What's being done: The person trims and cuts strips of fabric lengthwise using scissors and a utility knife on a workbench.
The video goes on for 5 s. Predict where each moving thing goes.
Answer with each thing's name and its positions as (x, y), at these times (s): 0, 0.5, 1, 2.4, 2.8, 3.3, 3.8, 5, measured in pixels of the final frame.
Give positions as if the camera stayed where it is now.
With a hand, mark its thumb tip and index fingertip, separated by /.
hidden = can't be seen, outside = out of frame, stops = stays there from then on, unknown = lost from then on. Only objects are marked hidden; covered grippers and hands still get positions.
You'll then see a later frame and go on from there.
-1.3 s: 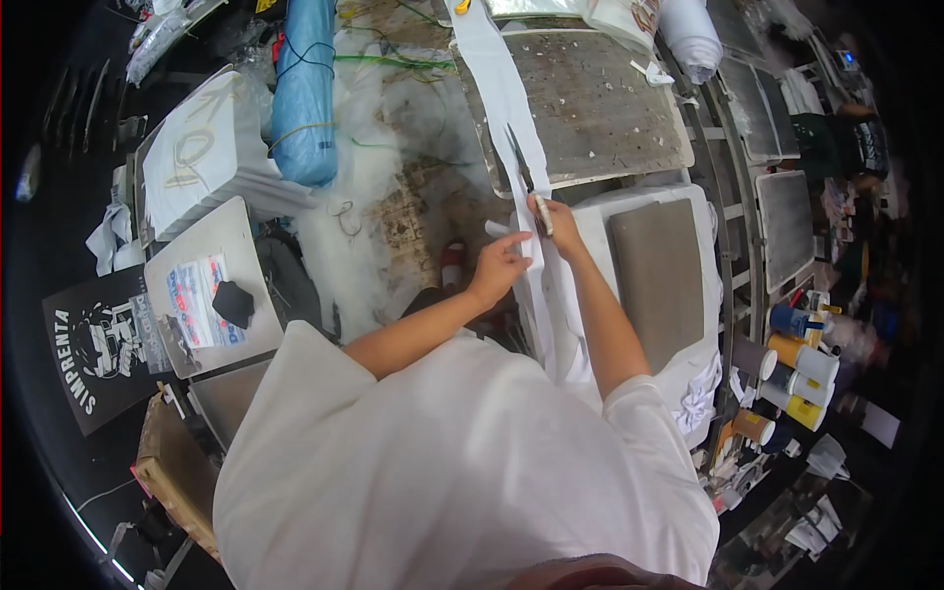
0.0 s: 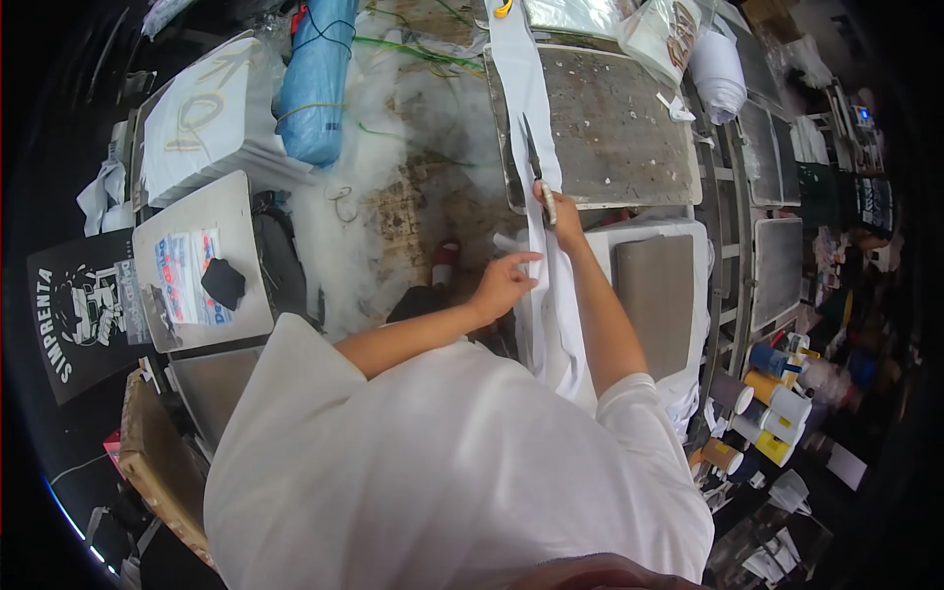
large metal scissors: (541, 177) (535, 163) (537, 152) (528, 115) (526, 97) (521, 87) (522, 76) (514, 56)
long white fabric strip: (544, 251) (543, 245) (545, 236) (540, 207) (537, 190) (534, 183) (533, 175) (527, 159)
left hand: (535, 284)/(540, 259) (535, 285)/(541, 262) (534, 284)/(544, 259) (526, 289)/(535, 265) (523, 288)/(533, 265) (516, 287)/(527, 266) (512, 286)/(524, 265) (508, 284)/(519, 264)
right hand: (531, 189)/(534, 193) (530, 175)/(531, 178) (530, 159)/(531, 167) (520, 114)/(522, 136) (519, 95)/(527, 121) (514, 82)/(519, 109) (514, 71)/(517, 95) (508, 51)/(512, 75)

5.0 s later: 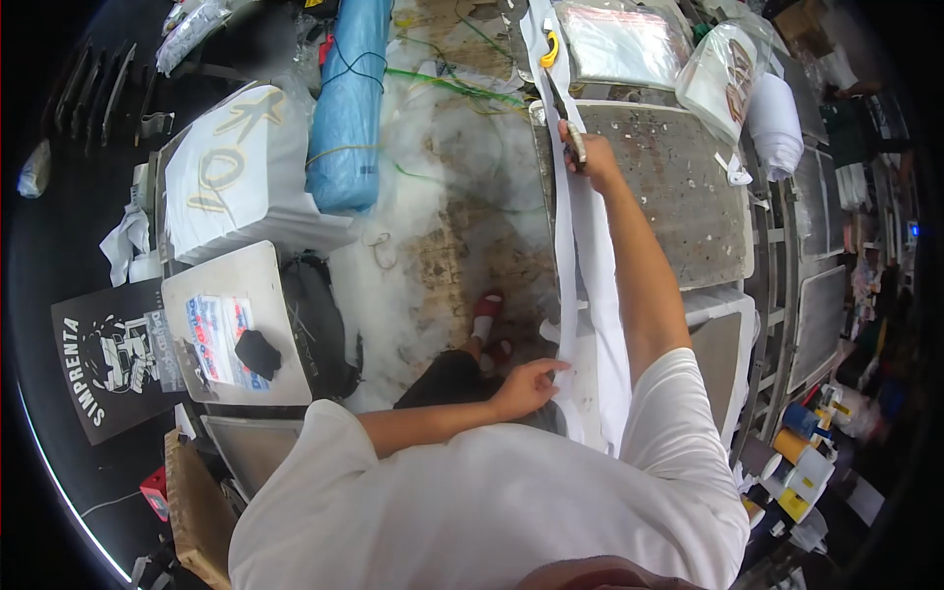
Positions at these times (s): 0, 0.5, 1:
long white fabric strip: (580, 248) (577, 246) (572, 224)
left hand: (553, 389)/(566, 368) (554, 390)/(573, 372) (546, 304)/(542, 306)

